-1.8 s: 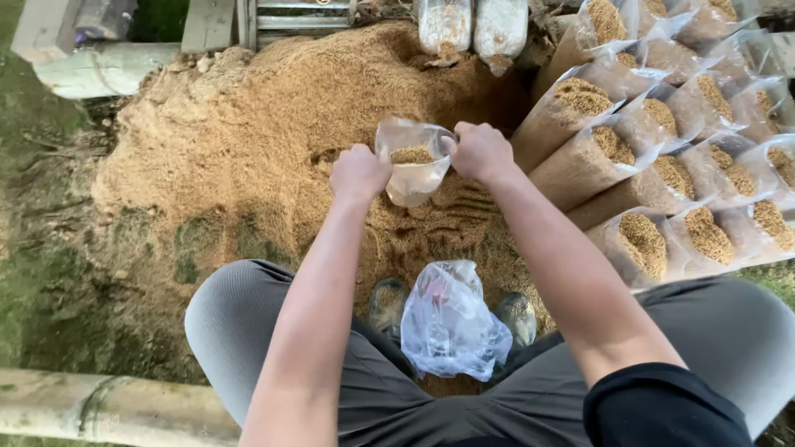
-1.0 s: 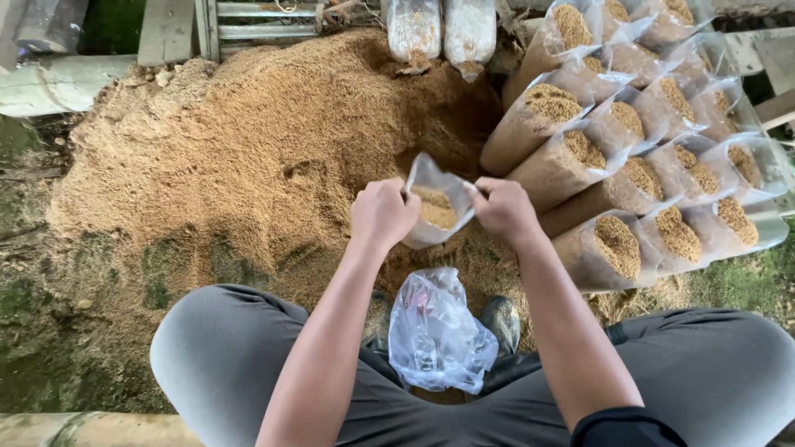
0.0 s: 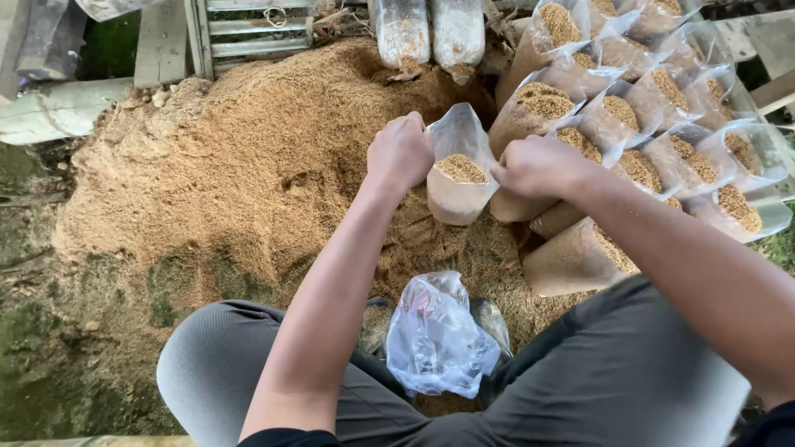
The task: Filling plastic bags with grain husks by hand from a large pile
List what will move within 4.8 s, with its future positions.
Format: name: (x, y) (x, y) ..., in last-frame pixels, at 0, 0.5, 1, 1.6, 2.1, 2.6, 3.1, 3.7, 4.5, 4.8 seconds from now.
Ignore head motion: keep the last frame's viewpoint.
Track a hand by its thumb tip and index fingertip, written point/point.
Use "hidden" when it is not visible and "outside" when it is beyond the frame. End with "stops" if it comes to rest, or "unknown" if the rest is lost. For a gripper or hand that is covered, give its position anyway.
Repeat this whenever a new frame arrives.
clear plastic bag of grain husks: (460, 171) (448, 171) (464, 157) (450, 170) (430, 167) (432, 164) (437, 171) (440, 163) stops
left hand: (424, 138)/(421, 144) (371, 171)/(364, 178) (461, 184)/(454, 168) (439, 179)/(430, 172) (374, 196)/(348, 178) (372, 225)/(371, 215) (413, 148)/(420, 124) (383, 113)/(383, 100) (383, 226)/(383, 222) (395, 163)/(397, 163)
right hand: (496, 171)/(507, 184) (456, 144)/(468, 158) (496, 143)/(499, 131) (467, 170)/(469, 156) (454, 163)/(446, 150) (458, 166)/(437, 129) (459, 171)/(450, 153) (473, 164)/(460, 149) stops

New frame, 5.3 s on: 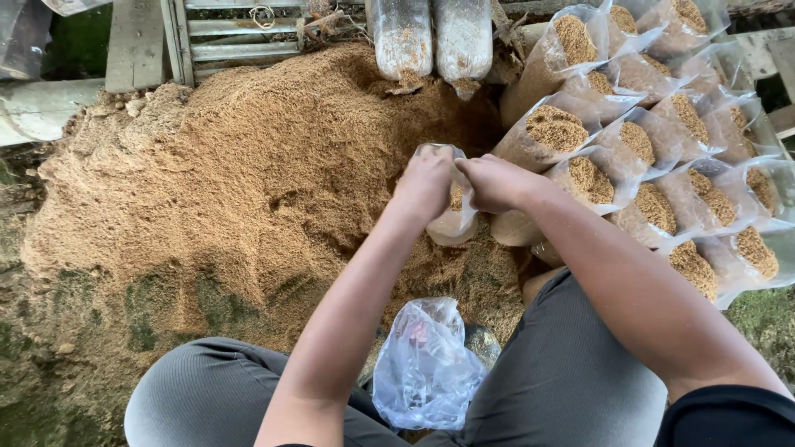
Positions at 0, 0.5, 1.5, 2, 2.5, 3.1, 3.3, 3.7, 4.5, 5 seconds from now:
clear plastic bag of grain husks: (455, 204) (449, 195) (447, 192) (457, 201) (451, 197) (372, 213) (354, 222) (359, 224) (349, 217) (359, 223)
left hand: (436, 180)/(444, 161) (373, 200)/(330, 193) (377, 252)/(378, 248) (450, 167)/(442, 135) (430, 193)/(402, 164) (350, 213)/(339, 185) (324, 226)/(320, 203) (327, 229)/(332, 209) (333, 221)/(342, 195) (336, 205)/(345, 193)
right hand: (478, 200)/(463, 180) (482, 200)/(464, 186) (481, 199)/(463, 183) (480, 198)/(467, 182) (484, 202)/(478, 185) (413, 191)/(395, 168) (410, 174)/(400, 148) (393, 225)/(394, 191) (394, 232)/(400, 217) (371, 208)/(362, 183)

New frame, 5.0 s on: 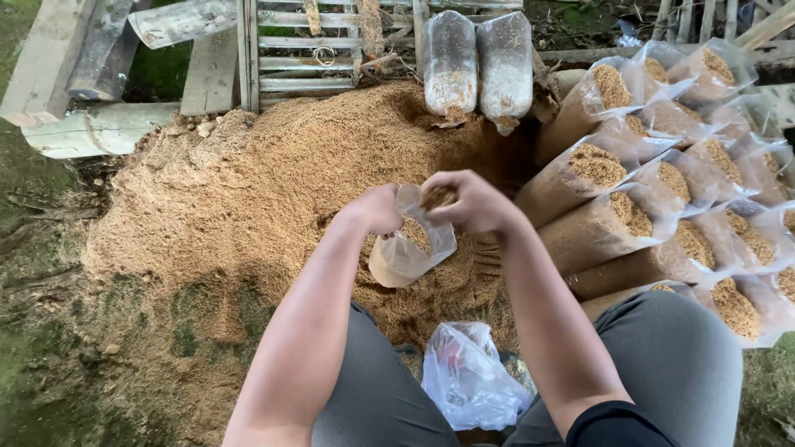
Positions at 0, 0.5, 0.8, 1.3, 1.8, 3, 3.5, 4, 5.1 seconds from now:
left hand: (391, 224)/(397, 213) (387, 227)/(391, 215) (384, 228)/(390, 222) (373, 236)/(379, 212) (386, 228)/(391, 198) (387, 237)/(388, 212) (380, 234)/(393, 208) (382, 231)/(396, 213) (376, 233)/(385, 217)
right hand: (429, 227)/(421, 204) (414, 216)/(399, 206) (455, 172)/(450, 194) (447, 240)/(452, 244) (419, 263)/(428, 246) (421, 205)/(417, 192) (431, 316)/(433, 319) (385, 333)/(384, 331) (454, 262)/(455, 255)

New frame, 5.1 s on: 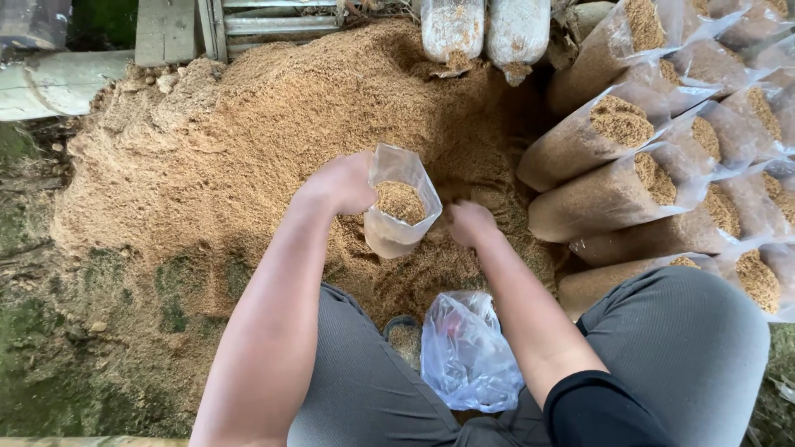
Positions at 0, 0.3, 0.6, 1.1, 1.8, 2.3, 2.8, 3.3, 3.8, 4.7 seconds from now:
left hand: (366, 204)/(377, 184) (370, 206)/(382, 181) (372, 204)/(377, 185) (373, 201)/(370, 184) (372, 183)/(379, 154) (373, 188)/(378, 153) (379, 192)/(382, 162) (384, 196)/(393, 176) (386, 190)/(399, 172) (378, 191)/(387, 161)
right hand: (453, 227)/(454, 219) (434, 279)/(444, 279) (437, 195)/(433, 174) (435, 225)/(425, 207) (439, 133)/(448, 114) (403, 224)/(395, 214) (403, 165)/(401, 173) (462, 183)/(475, 185) (428, 195)/(438, 193) (433, 143)/(435, 124)

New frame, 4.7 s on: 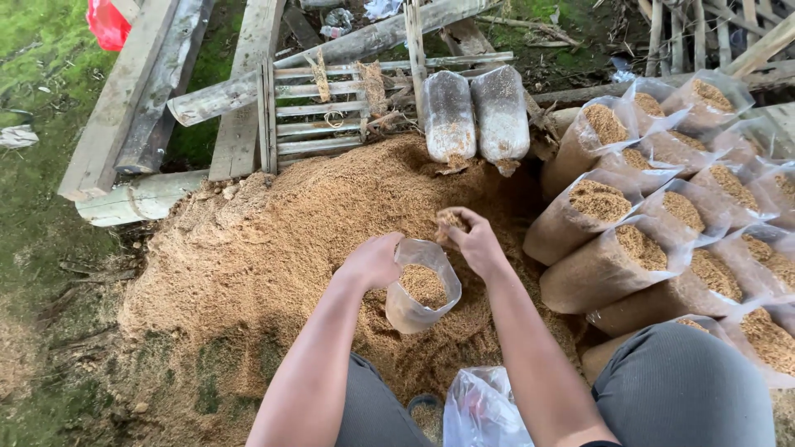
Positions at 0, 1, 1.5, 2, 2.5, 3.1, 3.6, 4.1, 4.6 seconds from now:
right hand: (441, 227)/(441, 212) (437, 222)/(433, 225) (454, 318)/(470, 282) (452, 320)/(451, 297) (446, 297)/(456, 288) (422, 240)/(411, 231) (414, 277)/(404, 257) (425, 270)/(407, 268) (447, 243)/(445, 235)

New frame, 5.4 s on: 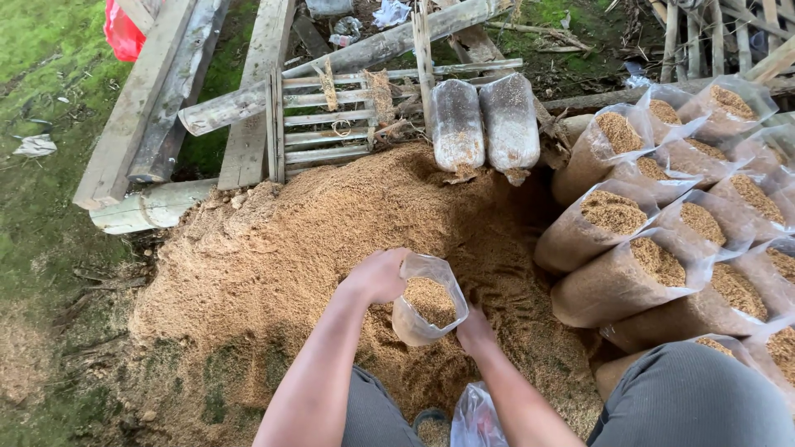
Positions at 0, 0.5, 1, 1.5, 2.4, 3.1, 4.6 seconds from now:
left hand: (404, 288)/(414, 270) (399, 288)/(408, 266) (397, 284)/(405, 260) (398, 288)/(405, 261) (385, 288)/(406, 254) (402, 291)/(412, 277) (396, 293)/(408, 273)
right hand: (458, 322)/(457, 301) (453, 252)/(451, 235) (418, 300)/(407, 291) (436, 250)/(427, 238) (450, 339)/(453, 319) (464, 292)/(468, 287) (468, 362)/(467, 341)

